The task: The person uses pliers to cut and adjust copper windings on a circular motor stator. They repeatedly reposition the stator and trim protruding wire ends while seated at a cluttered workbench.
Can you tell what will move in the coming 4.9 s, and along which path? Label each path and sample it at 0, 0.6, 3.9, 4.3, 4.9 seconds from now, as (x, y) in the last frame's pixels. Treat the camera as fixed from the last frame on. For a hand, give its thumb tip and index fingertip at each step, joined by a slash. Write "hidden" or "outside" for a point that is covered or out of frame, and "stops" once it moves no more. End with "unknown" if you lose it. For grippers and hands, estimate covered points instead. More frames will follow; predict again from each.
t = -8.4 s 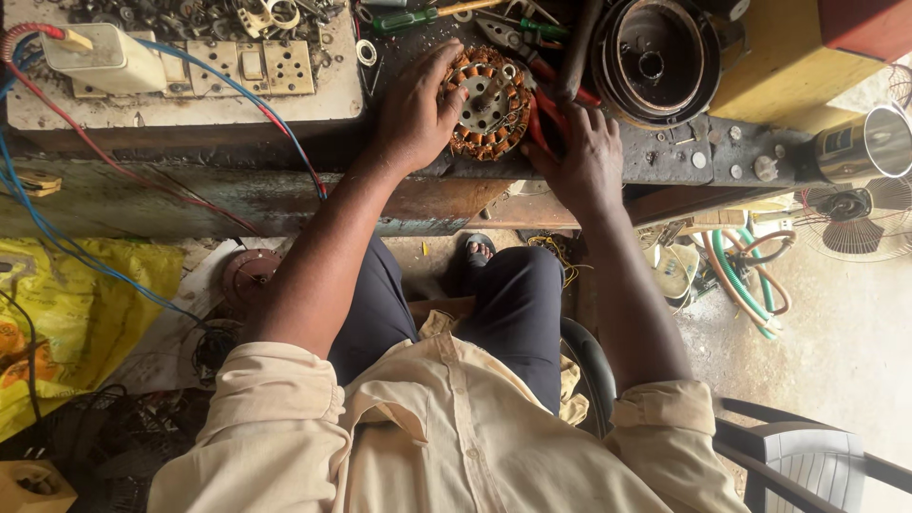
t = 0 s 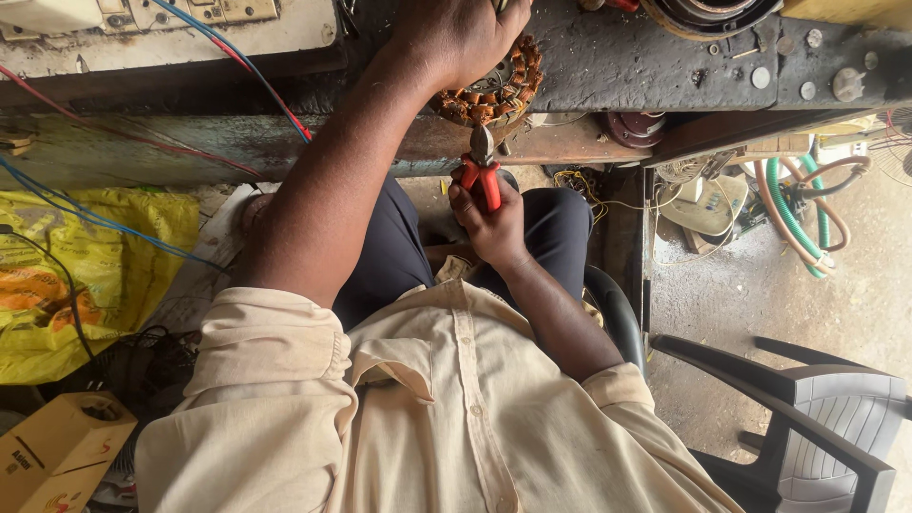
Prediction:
red-handled cutting pliers: (483, 165) (458, 205) (500, 154) (502, 158) (485, 167)
left hand: outside/(505, 1) outside/(493, 18) unknown
right hand: (454, 192)/(455, 178) (460, 230)/(460, 201) (481, 161)/(487, 139) (480, 180)/(484, 157) (461, 209)/(459, 185)

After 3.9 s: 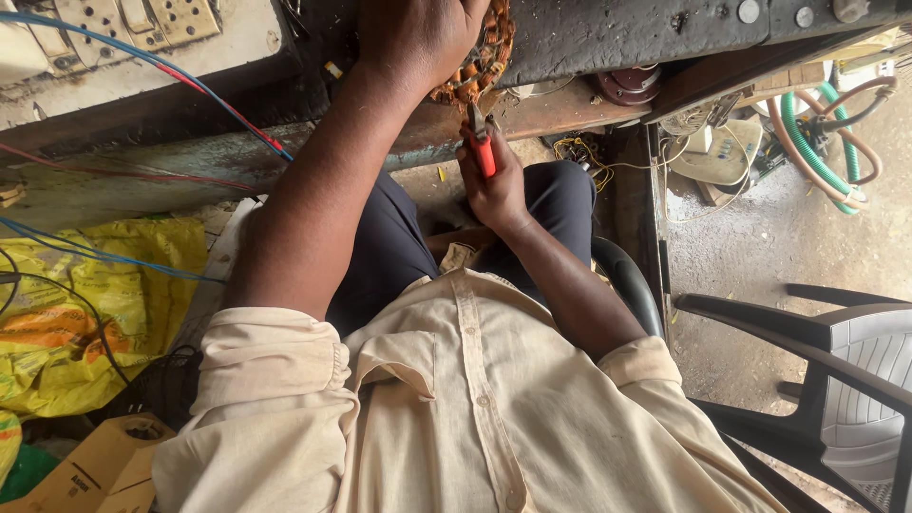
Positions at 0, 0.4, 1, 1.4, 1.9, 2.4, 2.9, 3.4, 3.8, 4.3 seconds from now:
copper-wound motor stator: hidden hidden (453, 64) (462, 66) (462, 72) (463, 74) (468, 77) (469, 79) (469, 83) (472, 86)
red-handled cutting pliers: (480, 141) (482, 145) (464, 157) (468, 161) (472, 170) (489, 181) (488, 174) (494, 171) (498, 172) (502, 167)
right hand: (462, 151)/(465, 127) (463, 171)/(464, 146) (446, 204)/(442, 179) (442, 193)/(444, 161) (458, 190)/(455, 162) (482, 219)/(483, 212) (486, 210)/(481, 200) (494, 196)/(485, 201) (500, 197)/(493, 203) (509, 186)/(496, 196)

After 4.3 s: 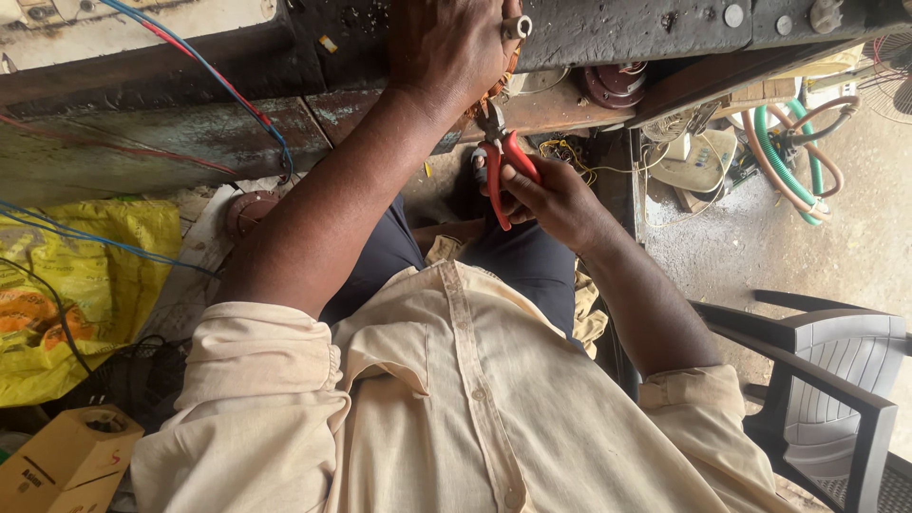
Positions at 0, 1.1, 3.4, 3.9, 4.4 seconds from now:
red-handled cutting pliers: (500, 151) (487, 152) (472, 137) (474, 135) (490, 150)
right hand: (507, 169)/(492, 181) (472, 197)/(465, 183) (451, 169)/(450, 151) (462, 161)/(457, 124) (479, 182)/(475, 152)

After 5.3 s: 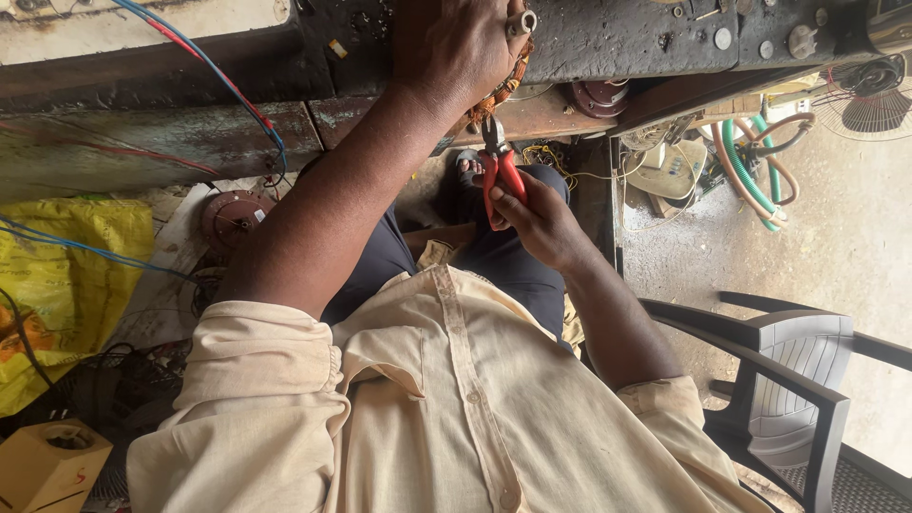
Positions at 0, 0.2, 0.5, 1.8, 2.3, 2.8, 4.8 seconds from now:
red-handled cutting pliers: (499, 162) (500, 161) (500, 164) (480, 160) (475, 158) (485, 157) (475, 158)
left hand: (531, 9)/(508, 2) (528, 14)/(502, 11) (525, 7)/(500, 21) unknown
right hand: (495, 190)/(485, 183) (497, 189)/(487, 180) (503, 184)/(484, 181) (457, 199)/(455, 187) (454, 171)/(461, 149) (483, 182)/(469, 162) (450, 190)/(450, 174)

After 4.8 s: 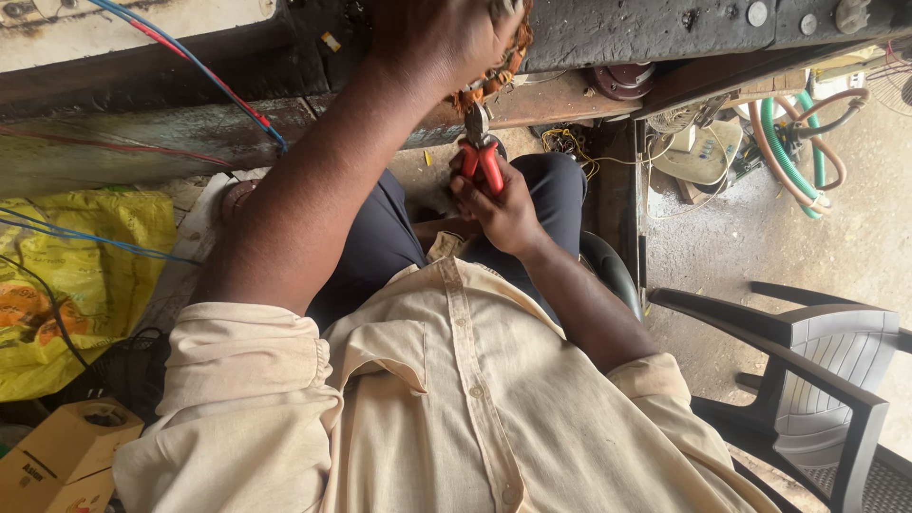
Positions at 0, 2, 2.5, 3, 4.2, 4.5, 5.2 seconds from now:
red-handled cutting pliers: (480, 150) (466, 140) (409, 211) (592, 97) outside stops
right hand: (455, 185)/(455, 167) (446, 169)/(443, 128) (429, 225)/(417, 193) (566, 139)/(606, 82) (451, 72)/(456, 50) (458, 60)/(459, 46) (481, 49)/(483, 24)

